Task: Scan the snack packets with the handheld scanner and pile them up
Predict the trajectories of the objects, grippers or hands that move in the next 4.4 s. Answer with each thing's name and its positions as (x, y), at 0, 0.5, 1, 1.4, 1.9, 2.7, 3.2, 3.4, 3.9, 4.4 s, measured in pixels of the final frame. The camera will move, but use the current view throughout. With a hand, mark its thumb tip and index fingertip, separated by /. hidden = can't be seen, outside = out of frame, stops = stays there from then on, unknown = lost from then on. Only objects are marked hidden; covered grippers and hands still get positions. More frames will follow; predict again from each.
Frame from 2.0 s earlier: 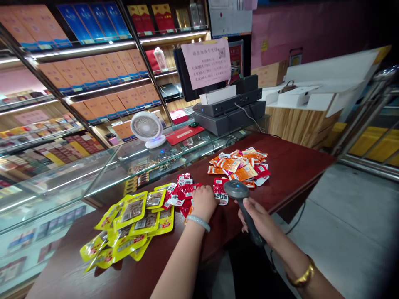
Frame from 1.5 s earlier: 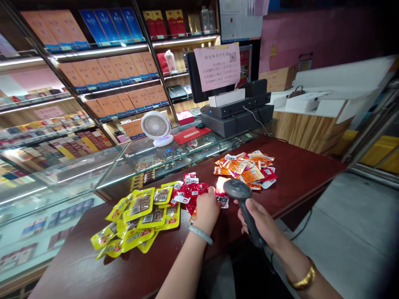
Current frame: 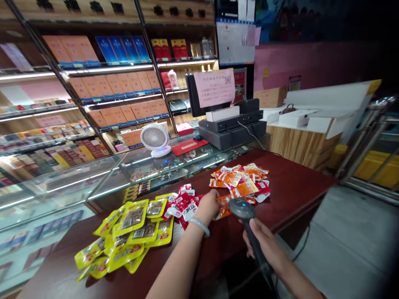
black handheld barcode scanner: (249, 227) (236, 228) (220, 235) (232, 210) (242, 208) (239, 214) (219, 214) (216, 206) (219, 208) (244, 217)
orange snack packet: (223, 207) (210, 204) (204, 201) (196, 203) (208, 203) (208, 203) (208, 203) (208, 203) hidden hidden
orange snack packet: hidden hidden hidden hidden (230, 178) (206, 176) (199, 180) (200, 180) (196, 188) (197, 193)
left hand: (221, 204)/(218, 198) (203, 200)/(202, 200) (194, 199)/(196, 199) (193, 189)/(191, 186) (226, 183)/(228, 173) (205, 180)/(205, 179) (196, 185)/(199, 182) (197, 185)/(200, 184) (192, 189)/(191, 185) (223, 196)/(225, 190)
right hand: (249, 219)/(242, 226) (237, 221)/(231, 227) (219, 227)/(216, 235) (233, 202)/(227, 211) (245, 197)/(233, 204) (240, 205)/(233, 211) (218, 208)/(216, 214) (214, 199)/(211, 204) (219, 200)/(216, 208) (245, 207)/(238, 215)

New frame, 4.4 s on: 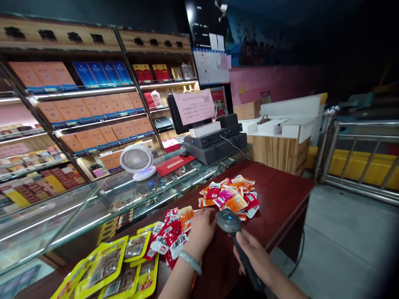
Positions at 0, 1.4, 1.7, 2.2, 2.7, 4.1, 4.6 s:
black handheld barcode scanner: (237, 241) (232, 246) (217, 250) (203, 243) (206, 237) (220, 242) (223, 242)
orange snack packet: hidden (200, 211) (189, 213) (187, 210) (186, 214) hidden hidden
orange snack packet: hidden hidden hidden hidden (198, 205) (211, 203) (206, 207)
left hand: (214, 217)/(215, 209) (194, 211)/(193, 208) (184, 215)/(183, 211) (179, 215)/(181, 211) (178, 216)/(181, 213) (210, 211)/(206, 204) (200, 210)/(197, 203)
right hand: (235, 229)/(231, 238) (231, 234)/(227, 244) (215, 243)/(214, 249) (201, 237)/(201, 244) (205, 226)/(202, 235) (224, 228)/(214, 237) (228, 230)/(215, 238)

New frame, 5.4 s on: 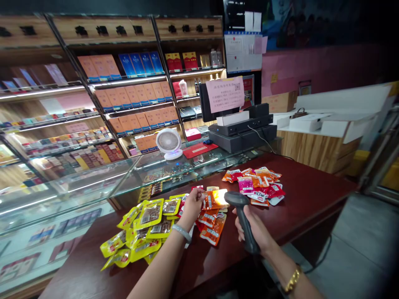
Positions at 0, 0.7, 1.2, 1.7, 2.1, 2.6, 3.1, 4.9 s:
black handheld barcode scanner: (241, 216) (243, 215) (244, 212) (244, 215) (245, 215) (236, 217) (232, 222) (280, 223)
orange snack packet: (229, 177) (229, 177) (230, 177) (225, 180) (212, 186) (209, 189) stops
left hand: (205, 195)/(205, 193) (225, 178)/(219, 176) (231, 184)/(225, 177) (226, 184)/(223, 183) (211, 192)/(209, 191) (205, 195)/(205, 195) (204, 196)/(205, 193) (247, 187)/(240, 186)
right hand: (245, 205)/(236, 213) (247, 204)/(236, 212) (248, 202)/(236, 209) (249, 204)/(237, 210) (250, 205)/(238, 211) (237, 209)/(232, 214) (232, 216)/(228, 220) (282, 214)/(271, 220)

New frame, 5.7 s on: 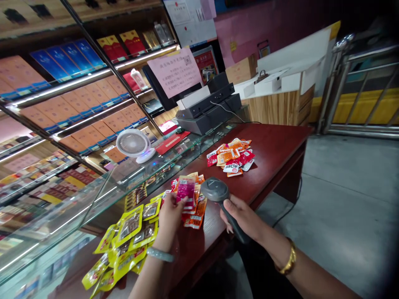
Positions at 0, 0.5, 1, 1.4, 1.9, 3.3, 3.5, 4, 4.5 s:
black handheld barcode scanner: (223, 206) (247, 191) (246, 194) (224, 206) (213, 217) (254, 187) (247, 195) (231, 205) (245, 194)
magenta snack packet: (186, 193) (182, 203) stops
red and white snack packet: (233, 167) (225, 169) (218, 171) (186, 191) hidden (182, 194) (182, 194) hidden hidden
orange snack packet: hidden hidden hidden (221, 163) (221, 163) (228, 163) (223, 166) (183, 191) (182, 190)
left hand: (186, 197)/(179, 196) (227, 168)/(222, 172) (222, 171)/(219, 171) (192, 192)/(189, 194) unknown
right hand: (224, 199)/(220, 208) (247, 183)/(242, 191) (244, 185)/(238, 191) (222, 199)/(220, 206) (209, 210)/(212, 220) (253, 179)/(250, 189) (246, 185)/(243, 196) (230, 198)/(227, 207) (244, 187)/(239, 195)

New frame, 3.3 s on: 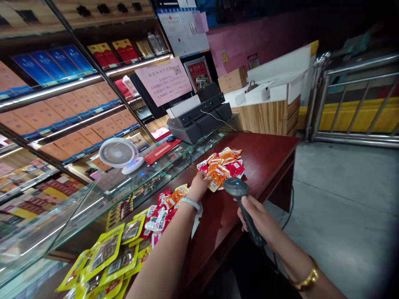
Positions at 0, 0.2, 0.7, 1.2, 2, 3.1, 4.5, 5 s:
black handheld barcode scanner: (243, 205) (234, 215) (217, 228) (232, 213) (230, 221) (214, 214) hidden (230, 214)
orange snack packet: (216, 177) (211, 181) (165, 212) (164, 212) hidden hidden hidden hidden
orange snack packet: hidden hidden (212, 172) (214, 167) (194, 188) (158, 204) hidden hidden
red and white snack packet: hidden hidden hidden hidden hidden (199, 172) (165, 230) hidden
left hand: (212, 178)/(207, 178) (205, 181)/(202, 183) (159, 201)/(154, 201) (214, 168)/(206, 173) (195, 182)/(192, 183) (187, 184)/(181, 179) (166, 214)/(164, 213) (185, 192)/(178, 186)
right hand: (241, 197)/(238, 207) (233, 204)/(231, 215) (215, 222)/(213, 230) (231, 207)/(227, 214) (226, 214)/(224, 219) (210, 205)/(207, 211) unknown

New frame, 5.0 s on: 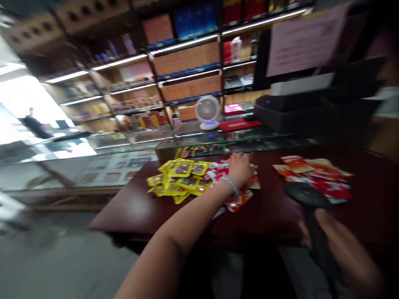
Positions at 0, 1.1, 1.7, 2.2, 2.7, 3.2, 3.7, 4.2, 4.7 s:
black handheld barcode scanner: (313, 220) (309, 200) (319, 220) (336, 225) (355, 230) (357, 236) (351, 223) (355, 219) (336, 201)
orange snack packet: hidden (279, 170) (254, 172) (246, 174) stops
red and white snack packet: hidden (337, 182) (337, 182) (329, 182) (285, 183) (247, 155) stops
orange snack packet: hidden hidden hidden hidden (313, 184) (313, 184) (307, 179) (307, 184) (288, 165)
left hand: (257, 167)/(251, 159) (268, 161)/(270, 165) (258, 159)/(255, 157) (320, 190)/(302, 174) (283, 188)/(275, 175) (297, 180)/(279, 173) (306, 189)/(289, 178) (301, 193)/(287, 179) (280, 175)/(268, 159)
right hand: (318, 210)/(309, 216) (313, 189)/(297, 197) (323, 209)/(303, 211) unknown

